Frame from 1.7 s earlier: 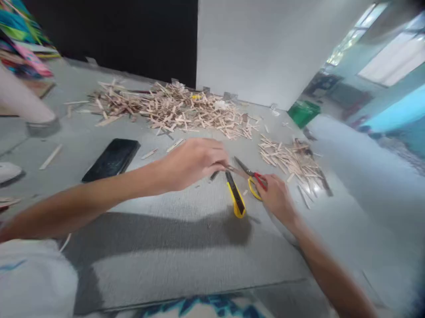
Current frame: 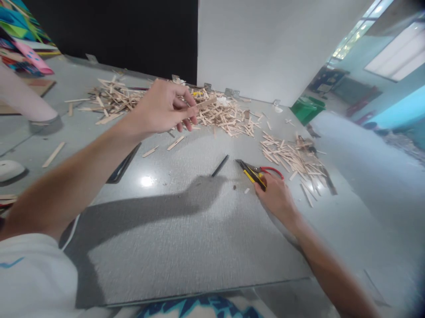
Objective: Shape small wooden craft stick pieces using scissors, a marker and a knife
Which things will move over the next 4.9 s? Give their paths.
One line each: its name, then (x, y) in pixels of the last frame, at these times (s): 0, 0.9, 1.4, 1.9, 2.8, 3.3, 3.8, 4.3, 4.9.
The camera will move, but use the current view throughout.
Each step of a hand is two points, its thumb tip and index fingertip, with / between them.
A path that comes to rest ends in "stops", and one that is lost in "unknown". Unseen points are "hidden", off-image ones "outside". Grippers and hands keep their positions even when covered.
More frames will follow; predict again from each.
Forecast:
scissors with red and yellow handles: (262, 171) (264, 161) (249, 192) (247, 199) stops
notched wooden craft stick: (202, 102) (230, 144) (240, 155) (246, 179) (248, 178) (247, 162) (249, 176) (250, 181) (248, 181)
left hand: (208, 113)/(196, 117) (226, 154)/(222, 160) (233, 165)/(234, 172) (241, 188)/(238, 200) (246, 185)/(240, 197) (244, 171)/(242, 183) (245, 182)/(239, 196) (245, 188)/(240, 201) (244, 190)/(240, 201)
right hand: (257, 183)/(258, 182) (259, 174)/(266, 171) (251, 201)/(239, 206) (243, 214)/(237, 219) (243, 205)/(242, 223) (252, 212)/(237, 215) (247, 215)/(230, 208) (245, 214)/(233, 211) (240, 205)/(237, 217)

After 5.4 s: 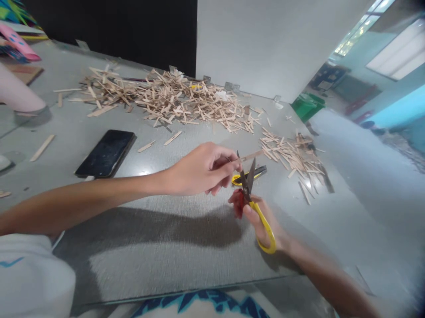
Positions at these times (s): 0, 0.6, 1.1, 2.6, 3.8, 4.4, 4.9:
scissors with red and yellow handles: (249, 199) (250, 199) (250, 201) (249, 201) (280, 171) (273, 172) (273, 172)
notched wooden craft stick: (247, 158) (249, 176) (249, 179) (248, 179) hidden (184, 134) (181, 136)
left hand: (244, 169)/(238, 180) (250, 186)/(235, 196) (243, 186)/(240, 199) (245, 184)/(240, 196) (220, 161)/(218, 164) (191, 138)/(177, 137) (185, 139)/(183, 141)

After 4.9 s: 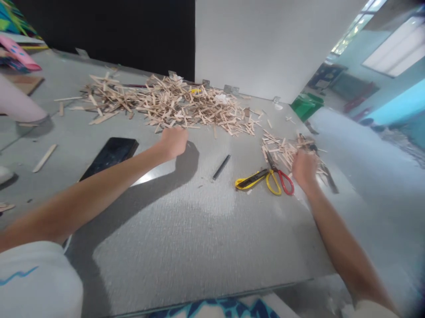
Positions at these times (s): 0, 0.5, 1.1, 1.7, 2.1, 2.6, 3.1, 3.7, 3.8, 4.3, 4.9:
thin black marker: (221, 167) (222, 165) (240, 177) (255, 198) (259, 196) (254, 194) stops
left hand: (187, 144)/(184, 146) (219, 169)/(211, 172) (231, 187)/(226, 191) (221, 205)/(221, 201) (226, 213)/(223, 207) (225, 216)/(226, 211) (225, 218)/(223, 213) (225, 215)/(222, 211) (225, 215)/(222, 211) (223, 214)/(222, 211) (221, 213)/(222, 208)
right hand: (295, 158)/(294, 158) (233, 194)/(234, 196) (244, 177)/(240, 173) (242, 182)/(239, 184) (226, 196)/(238, 201) (223, 195)/(237, 204) stops

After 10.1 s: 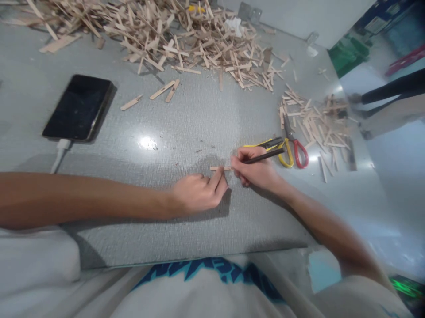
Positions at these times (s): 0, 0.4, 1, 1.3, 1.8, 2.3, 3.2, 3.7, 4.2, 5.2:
thin black marker: (260, 157) (259, 159) (258, 160) (259, 160) (259, 161) (258, 161) (266, 158) (267, 157) (267, 158) (271, 158)
short flat wooden craft stick: (221, 169) (221, 168) (222, 168) (222, 168) (221, 168) (221, 168) (222, 168) (223, 168) (225, 169) (240, 196)
left hand: (223, 182)/(222, 175) (222, 182)/(221, 177) (222, 182)/(221, 176) (221, 182)/(221, 176) (223, 182)/(222, 176) (222, 182)/(222, 176) (223, 181)/(222, 175) (220, 181)/(221, 175) (222, 179)/(224, 174) (227, 198)/(218, 199)
right hand: (226, 160)/(242, 170) (222, 158)/(238, 170) (222, 159)/(241, 171) (225, 159)/(243, 170) (222, 159)/(239, 171) (222, 160)/(239, 171) (225, 158)/(241, 168) (229, 153)/(241, 165) (229, 152)/(242, 164) (235, 147)/(244, 158)

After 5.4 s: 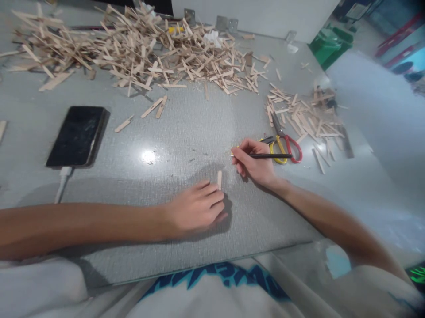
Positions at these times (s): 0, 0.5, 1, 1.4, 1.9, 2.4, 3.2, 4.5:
thin black marker: (265, 155) (259, 164) (251, 169) (255, 165) (254, 163) (251, 168) stops
short flat wooden craft stick: (220, 181) (217, 177) (220, 173) (216, 175) (219, 167) (217, 174) (215, 177) (214, 177)
left hand: (227, 209)/(216, 208) (223, 189)/(216, 174) (223, 187)/(217, 170) (218, 179)/(207, 182) (215, 173)/(208, 177) (215, 173)/(212, 177) (219, 191)/(217, 181) (219, 188)/(216, 179)
right hand: (229, 146)/(239, 158) (223, 160)/(233, 164) (217, 168)/(232, 175) (218, 163)/(234, 171) (220, 161)/(233, 170) (217, 172)/(234, 177) stops

